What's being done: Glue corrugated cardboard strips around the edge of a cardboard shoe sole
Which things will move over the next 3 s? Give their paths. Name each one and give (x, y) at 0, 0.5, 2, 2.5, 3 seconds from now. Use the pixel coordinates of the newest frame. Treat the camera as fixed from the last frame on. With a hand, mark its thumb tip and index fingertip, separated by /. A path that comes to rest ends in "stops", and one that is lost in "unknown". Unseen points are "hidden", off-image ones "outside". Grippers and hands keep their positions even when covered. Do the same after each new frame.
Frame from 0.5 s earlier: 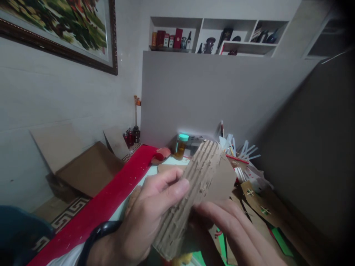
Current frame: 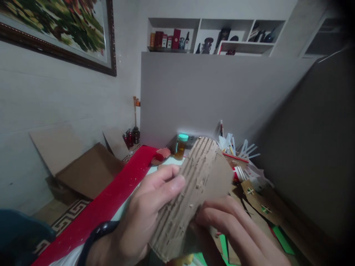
square corrugated cardboard piece: (195, 194) (205, 201) (207, 191) (210, 187) (214, 193)
left hand: (186, 172)/(191, 182) (195, 179)/(190, 198) (187, 177)/(186, 185) (184, 178)/(181, 185) (186, 180)/(183, 179)

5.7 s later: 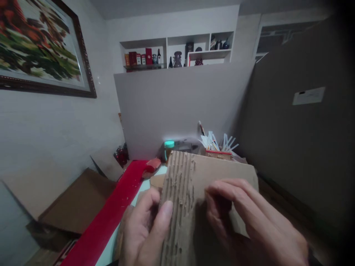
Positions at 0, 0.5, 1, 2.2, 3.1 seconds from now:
square corrugated cardboard piece: (206, 207) (174, 175) (189, 207) (159, 207) (169, 223)
left hand: (169, 196)/(164, 213) (146, 167)/(149, 168) (156, 222)/(156, 196) (148, 224)/(138, 205) (142, 235)/(136, 213)
right hand: (213, 194)/(208, 197) (221, 205)/(215, 195) (204, 238)/(220, 262) (218, 264)/outside (211, 218)/(203, 205)

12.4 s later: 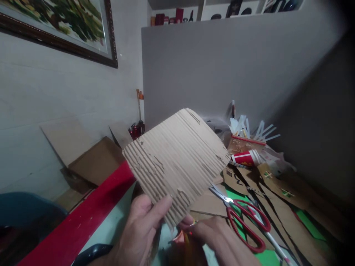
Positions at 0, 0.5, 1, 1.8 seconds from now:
square corrugated cardboard piece: (176, 163) (185, 176) (185, 184) (183, 174)
left hand: (173, 194)/(170, 202) (185, 212)/(188, 212) (194, 238)/(193, 218) (187, 211)/(184, 199)

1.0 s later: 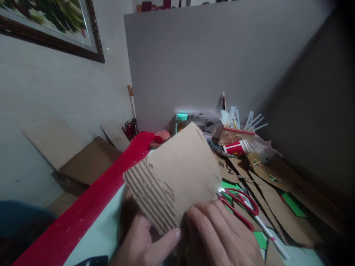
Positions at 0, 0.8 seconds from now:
square corrugated cardboard piece: (175, 177) (172, 168)
left hand: (184, 230)/(184, 210) (175, 205)/(173, 193)
right hand: (199, 224)/(188, 216) (220, 206)/(220, 208)

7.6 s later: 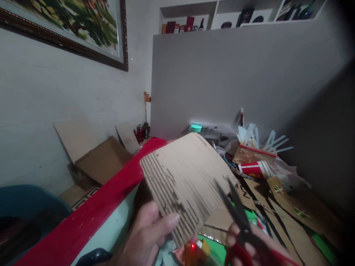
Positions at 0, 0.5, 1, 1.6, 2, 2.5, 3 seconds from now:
square corrugated cardboard piece: (186, 181) (184, 193) (186, 203) (196, 211) (195, 210) (197, 223) (195, 225)
red-handled scissors: hidden (256, 228) (267, 237) stops
left hand: (179, 212)/(183, 195) (181, 227)/(180, 204) (195, 252)/(187, 239) (204, 263)/(200, 247) outside/(214, 256) (190, 246)/(187, 244) (199, 250)/(205, 245)

